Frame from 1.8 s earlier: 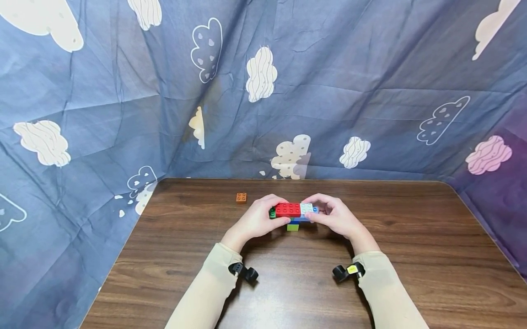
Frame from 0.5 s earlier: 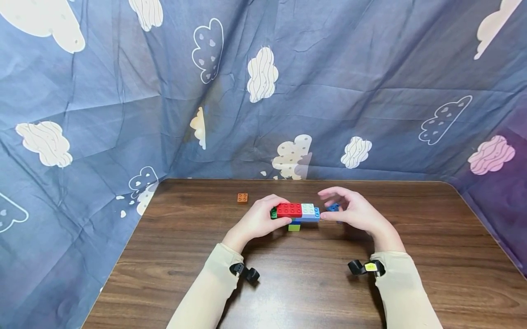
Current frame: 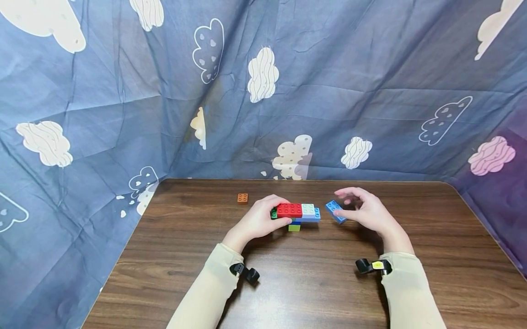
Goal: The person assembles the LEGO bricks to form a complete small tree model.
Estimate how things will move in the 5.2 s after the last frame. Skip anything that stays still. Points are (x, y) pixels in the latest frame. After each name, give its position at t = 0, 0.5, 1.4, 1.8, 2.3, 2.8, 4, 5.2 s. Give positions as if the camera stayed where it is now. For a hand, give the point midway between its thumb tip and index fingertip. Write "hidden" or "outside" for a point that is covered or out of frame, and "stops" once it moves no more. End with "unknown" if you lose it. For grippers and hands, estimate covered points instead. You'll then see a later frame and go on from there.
light blue 2x4 brick: (336, 211) (337, 210) (338, 210) (338, 210) (339, 207) (339, 206) (332, 195) (312, 199)
right hand: (343, 202) (343, 207) (343, 209) (343, 209) (344, 207) (345, 205) (338, 195) (319, 199)

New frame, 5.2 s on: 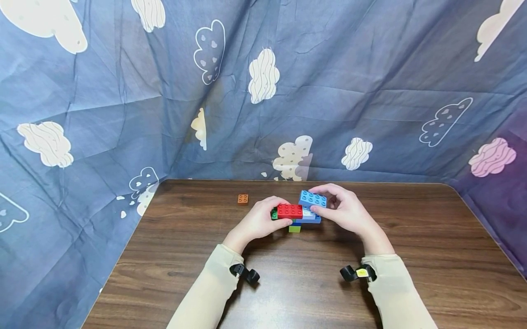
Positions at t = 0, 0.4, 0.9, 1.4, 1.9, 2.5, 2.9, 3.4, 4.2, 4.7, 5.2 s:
light blue 2x4 brick: (313, 200) (306, 203) (302, 205) (298, 205) stops
right hand: (319, 200) (312, 205) (308, 206) (304, 206) (302, 208) (304, 207) (304, 208) (306, 207) stops

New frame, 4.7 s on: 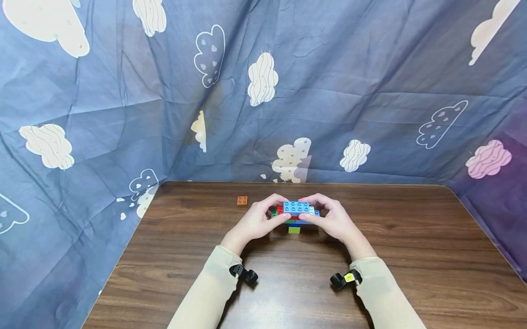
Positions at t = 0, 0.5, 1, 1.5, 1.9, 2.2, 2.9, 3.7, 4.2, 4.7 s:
left hand: (298, 210) (298, 210) (296, 210) (272, 193) (251, 185) (247, 187) (245, 196) (250, 200) (250, 202) (255, 192)

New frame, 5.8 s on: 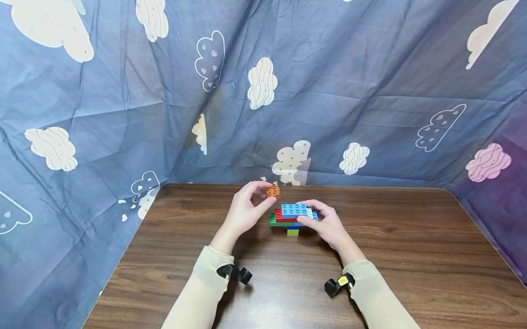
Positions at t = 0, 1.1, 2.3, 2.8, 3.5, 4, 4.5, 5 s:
orange 2x2 brick: (273, 192) (293, 205) stops
left hand: (282, 193) (301, 205) (303, 206) (303, 207) (303, 208) (289, 210) stops
right hand: (307, 211) (306, 212) (307, 212) (306, 212) (307, 212) (308, 212) (320, 217) (319, 215)

